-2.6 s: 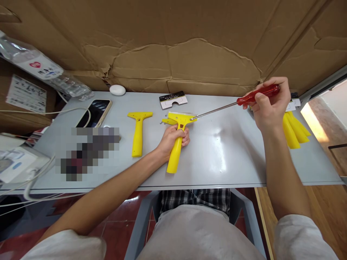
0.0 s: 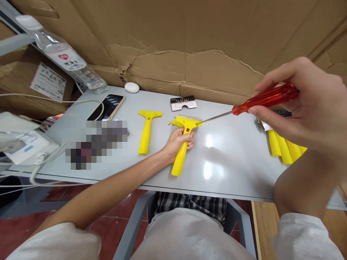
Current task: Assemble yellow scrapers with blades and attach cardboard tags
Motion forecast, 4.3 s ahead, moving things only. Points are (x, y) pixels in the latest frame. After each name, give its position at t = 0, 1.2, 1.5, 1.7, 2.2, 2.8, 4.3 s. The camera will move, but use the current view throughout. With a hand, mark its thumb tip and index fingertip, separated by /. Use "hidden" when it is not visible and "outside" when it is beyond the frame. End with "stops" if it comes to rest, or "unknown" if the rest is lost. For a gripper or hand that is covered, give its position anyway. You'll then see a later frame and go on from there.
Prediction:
right hand: (248, 116)/(260, 94) (251, 115)/(253, 98) (254, 115)/(252, 97) (255, 113)/(255, 96) (251, 116)/(252, 92) (252, 118)/(252, 97) (255, 115)/(264, 100)

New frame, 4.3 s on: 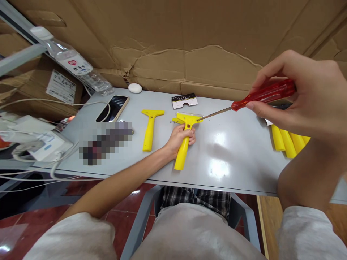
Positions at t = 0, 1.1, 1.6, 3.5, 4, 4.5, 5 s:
right hand: (250, 107)/(258, 92) (248, 99)/(253, 96) (252, 107)/(254, 93) unknown

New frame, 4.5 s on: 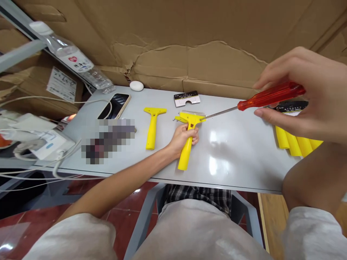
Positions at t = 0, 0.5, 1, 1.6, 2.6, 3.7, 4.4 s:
right hand: (258, 113)/(254, 89) (257, 99)/(260, 91) (258, 100)/(261, 90) (258, 101)/(257, 87) (256, 103)/(261, 91) (255, 101)/(258, 88) (261, 110)/(262, 99)

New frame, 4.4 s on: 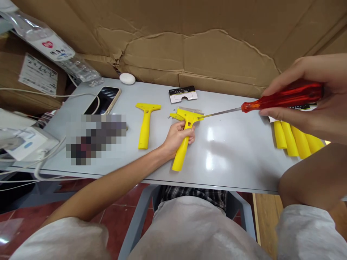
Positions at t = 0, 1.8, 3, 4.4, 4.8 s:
red-handled screwdriver: (253, 106) hidden (235, 119) stops
yellow scraper handle: (184, 141) (184, 144) (199, 143) stops
left hand: (196, 135)/(192, 131) (194, 137)/(197, 133) (173, 108)/(173, 105) (176, 115)/(179, 115) (172, 115)/(174, 116)

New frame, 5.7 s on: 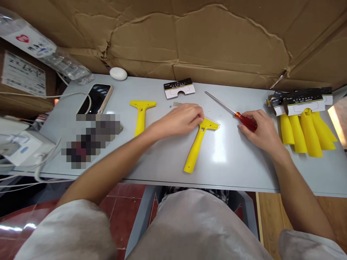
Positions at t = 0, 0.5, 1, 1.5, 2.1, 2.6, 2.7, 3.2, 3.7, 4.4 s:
metal scraper blade: (211, 120) (212, 121) (203, 117) stops
left hand: (200, 118)/(199, 122) (206, 119)/(207, 122) (196, 123)/(201, 118) (181, 141)/(187, 132) (181, 143)/(186, 132) (183, 144)/(191, 135) stops
right hand: (240, 126)/(241, 116) (240, 125)/(240, 115) (220, 138)/(216, 128) (217, 144)/(212, 124) (218, 137)/(212, 126) (212, 131)/(206, 123) (213, 132)/(206, 123) (214, 131)/(210, 124) (213, 132)/(208, 124) (213, 132)/(209, 127)

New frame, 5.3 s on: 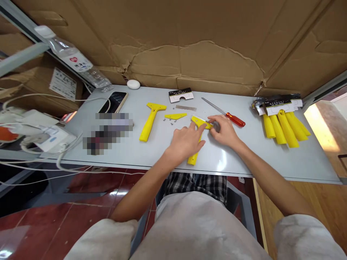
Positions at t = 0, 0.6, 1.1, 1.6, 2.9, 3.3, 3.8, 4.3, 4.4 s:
yellow scraper handle: (197, 140) (190, 139) (158, 147) (154, 142) (187, 126) (188, 127) (191, 129) stops
yellow blade clamp plate: (176, 116) (176, 116) (176, 116) (177, 117) (208, 106) stops
metal scraper blade: (203, 118) (208, 121) (168, 120) (155, 115) (194, 106) (196, 107) (201, 110) stops
left hand: (201, 139)/(203, 126) (191, 140)/(201, 129) (161, 138)/(159, 124) (156, 130)/(152, 120) (196, 119)/(190, 112) (198, 121)/(191, 112) (203, 127)/(198, 116) stops
right hand: (212, 129)/(207, 120) (212, 123)/(208, 119) (185, 124)/(181, 123) (183, 119)/(181, 123) (215, 116)/(207, 116) (214, 113)/(208, 116) (206, 113)/(204, 117) stops

